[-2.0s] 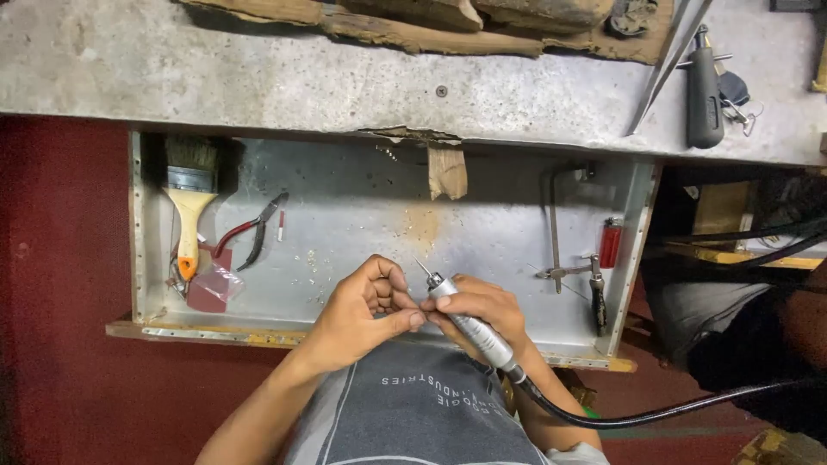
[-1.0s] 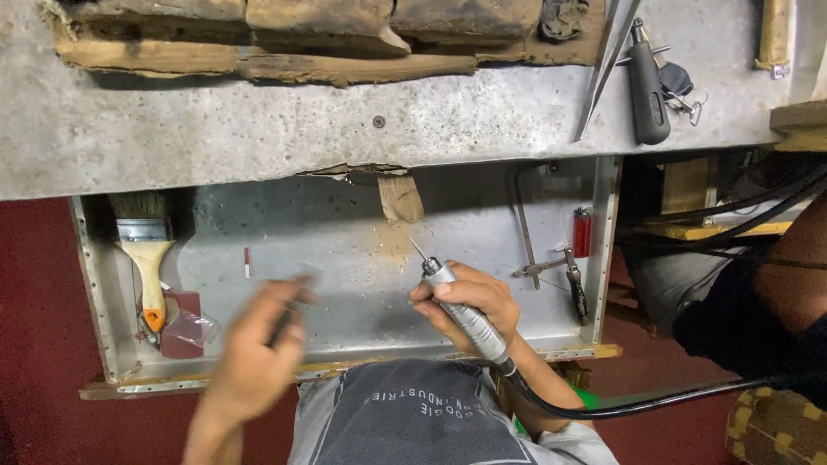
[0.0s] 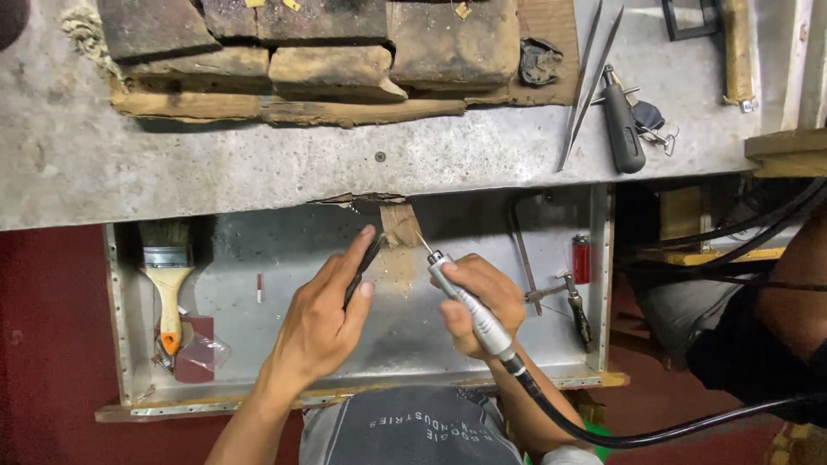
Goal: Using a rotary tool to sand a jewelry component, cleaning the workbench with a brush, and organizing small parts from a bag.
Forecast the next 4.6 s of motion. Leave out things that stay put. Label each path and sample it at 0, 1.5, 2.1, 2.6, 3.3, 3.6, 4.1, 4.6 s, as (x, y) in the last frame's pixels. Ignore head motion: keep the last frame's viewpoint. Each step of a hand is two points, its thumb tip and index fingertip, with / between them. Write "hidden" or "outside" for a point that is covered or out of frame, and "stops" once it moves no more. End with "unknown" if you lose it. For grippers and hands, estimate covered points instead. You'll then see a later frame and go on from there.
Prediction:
silver rotary tool handpiece: (473, 307) (463, 309) (448, 299) (448, 296) (456, 298) (449, 296) (444, 292) (442, 288)
red and black pliers: (363, 262) (379, 315) (365, 265) (365, 261) (362, 259) stops
tiny metal jewelry component: (385, 238) (406, 284) (387, 231) stops
left hand: (364, 285)/(367, 230) (381, 332)/(391, 281) (370, 267)/(379, 231) (365, 264)/(379, 230) (359, 265)/(384, 230) (356, 265)/(378, 231) (354, 265)/(379, 232) (349, 266)/(382, 233)
right hand: (445, 302)/(443, 270) (420, 333)/(427, 275) (416, 292)/(431, 265) (417, 288)/(432, 262) (427, 287)/(438, 263) (419, 288)/(432, 264) (414, 284)/(429, 260) (411, 282)/(425, 256)

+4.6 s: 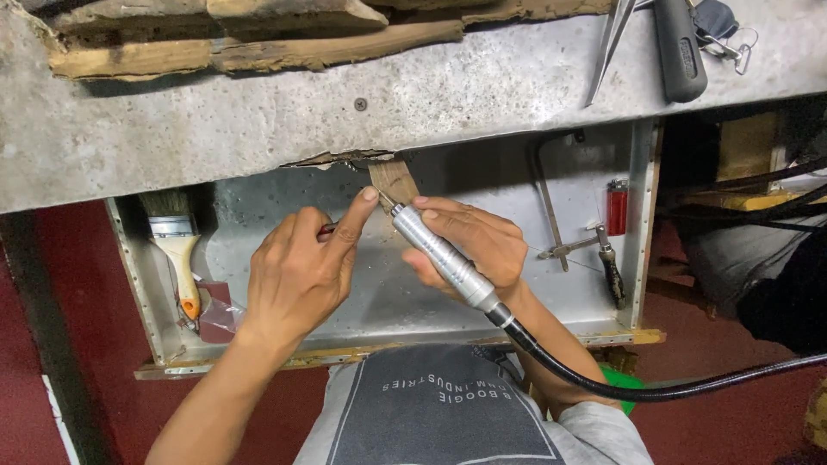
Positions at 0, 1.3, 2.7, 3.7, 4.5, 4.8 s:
silver rotary tool handpiece: (443, 256) (461, 260) (443, 253) (457, 262) (452, 259) (452, 259)
left hand: (342, 233)/(375, 194) (356, 237)/(368, 192) (343, 230)/(375, 190) (358, 237)/(373, 193) (352, 229)/(373, 189) (351, 228)/(372, 188)
right hand: (407, 251)/(423, 220) (425, 254)/(440, 228) (407, 251)/(429, 224) (424, 259)/(443, 233) (420, 251)/(439, 227) (419, 253)/(438, 229)

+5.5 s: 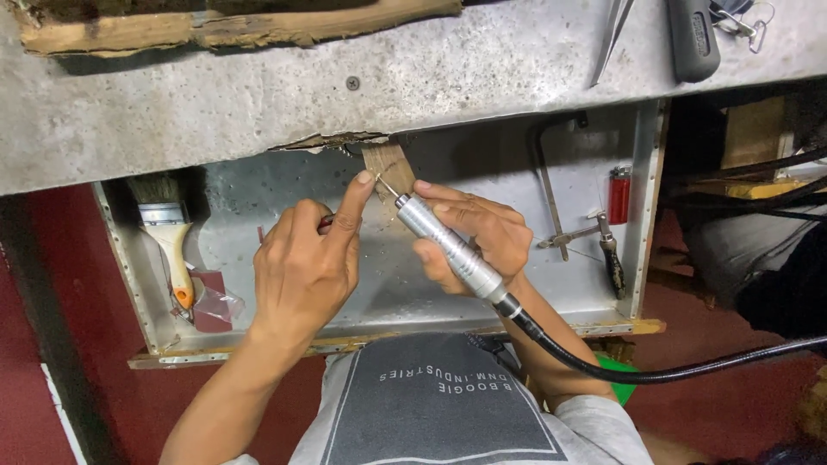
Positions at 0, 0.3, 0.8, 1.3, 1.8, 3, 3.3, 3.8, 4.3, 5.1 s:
silver rotary tool handpiece: (450, 248) (450, 247) (450, 250) (483, 250) (496, 285) (476, 274) (467, 245) (448, 252) (440, 246) (435, 242)
red and black pliers: (336, 220) (336, 220) (337, 221) (383, 304) (371, 329) (386, 289) (345, 223) (333, 210) stops
tiny metal jewelry component: (377, 176) (377, 176) (380, 175) (400, 226) (424, 285) (420, 268) (371, 178) (375, 169) stops
left hand: (343, 219)/(367, 178) (345, 219)/(369, 178) (348, 218)/(372, 178) (395, 321)/(410, 261) (380, 347)/(407, 282) (361, 304)/(390, 259) (342, 240)/(355, 182) (347, 212)/(362, 169) (337, 212)/(365, 171) (328, 209)/(364, 168)
right hand: (418, 243)/(435, 216) (418, 244)/(435, 218) (416, 246)/(436, 219) (424, 250)/(452, 219) (441, 284)/(468, 275) (432, 271)/(445, 257) (429, 281)/(439, 208) (413, 252)/(434, 219) (405, 245)/(427, 211) (400, 241)/(421, 210)

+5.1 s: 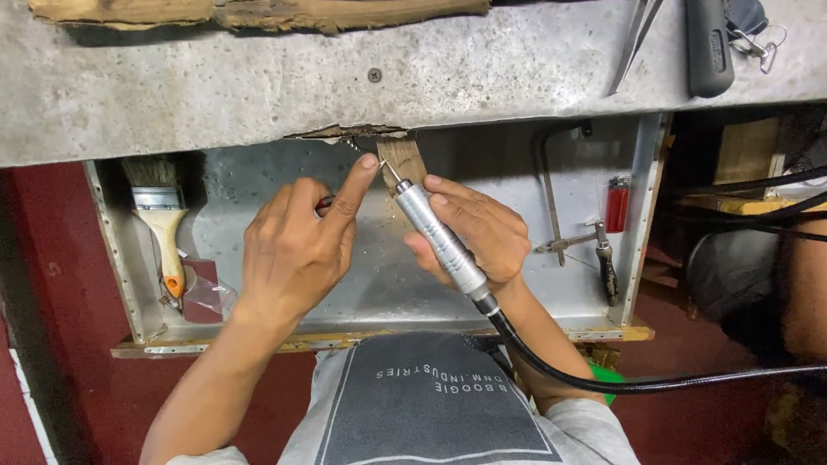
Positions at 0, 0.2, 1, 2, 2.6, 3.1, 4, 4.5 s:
silver rotary tool handpiece: (442, 238) (442, 238) (438, 237) (503, 247) (504, 293) (481, 294) (479, 319) (518, 283)
red and black pliers: (333, 201) (333, 202) (334, 202) (397, 302) (386, 304) (390, 329) (366, 322) (369, 293)
tiny metal jewelry component: (384, 163) (384, 163) (383, 162) (439, 262) (430, 274) hidden hidden hidden
left hand: (334, 199)/(374, 159) (333, 201)/(373, 158) (333, 200)/(372, 161) (402, 317)/(422, 254) (379, 321)/(403, 267) (424, 296)/(407, 303) (405, 307)/(371, 295) (394, 293)/(366, 272)
right hand: (408, 235)/(430, 205) (408, 235)/(429, 203) (404, 234)/(425, 202) (457, 219)/(482, 203) (451, 279)/(477, 269) (425, 289)/(446, 261) (423, 306)/(450, 288) (498, 276)/(504, 237)

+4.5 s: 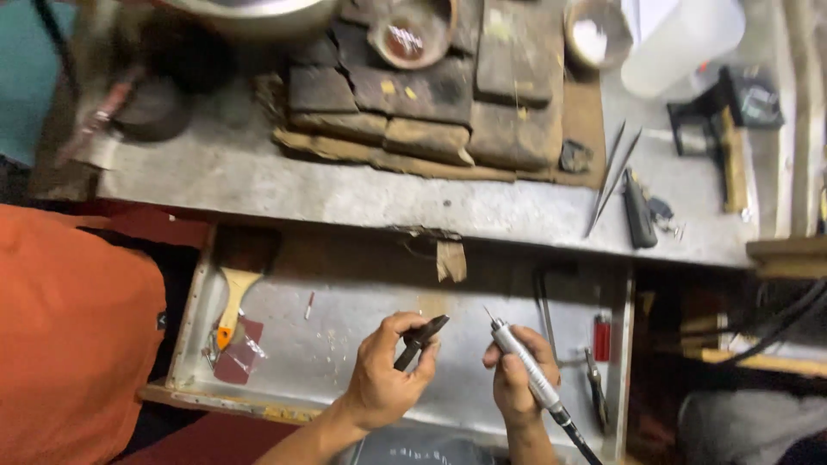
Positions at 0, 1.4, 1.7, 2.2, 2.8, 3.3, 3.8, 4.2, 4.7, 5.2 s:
silver rotary tool handpiece: (526, 366) (516, 289) stops
red and black pliers: (419, 341) (405, 346) (400, 344) (358, 336) (392, 338) (412, 352) (415, 355) (415, 352) stops
left hand: (435, 346)/(421, 322) (421, 350)/(408, 325) (422, 350)/(406, 323) (363, 343)/(360, 326) (397, 354)/(411, 326) (420, 364)/(434, 351) (421, 365)/(433, 350) (419, 362)/(431, 343) (423, 364)/(438, 348) (421, 361)/(433, 334)
right hand: (510, 359)/(515, 330) (458, 354)/(432, 341) (458, 343)/(449, 327) (471, 341)/(467, 338) (460, 337)/(460, 326) (458, 346)/(457, 335) (461, 339)/(457, 333) (472, 334)/(466, 334) (461, 336)/(455, 326) (449, 351)/(441, 332)

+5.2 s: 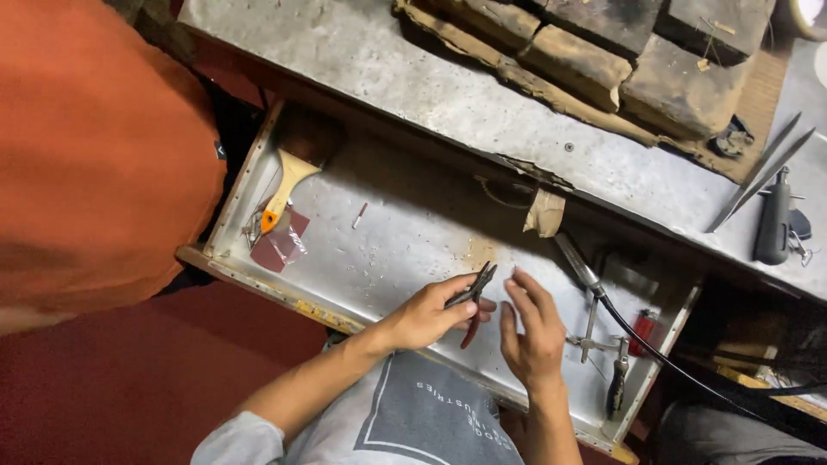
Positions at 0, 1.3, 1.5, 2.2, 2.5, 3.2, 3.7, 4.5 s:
red and black pliers: (473, 293) (537, 302) (520, 310) (545, 324) (539, 329) (560, 327) (506, 320) (713, 273)
wooden-handled paintbrush: (296, 167) (343, 204) (445, 265) (440, 253) (450, 285) (314, 176) stops
left hand: (474, 305)/(490, 283) (349, 213)/(334, 212) (445, 281)/(427, 278) (450, 267)/(424, 283) (458, 286)/(429, 299) (323, 192)/(305, 147) (462, 316)/(478, 284) (437, 276)/(450, 251)
right hand: (507, 304)/(507, 283) (547, 302)/(515, 290) (514, 294)/(492, 269) (539, 314)/(518, 303) (527, 315)/(515, 317) (555, 314)/(541, 320) (490, 301)/(489, 309) (706, 263)/(711, 224)

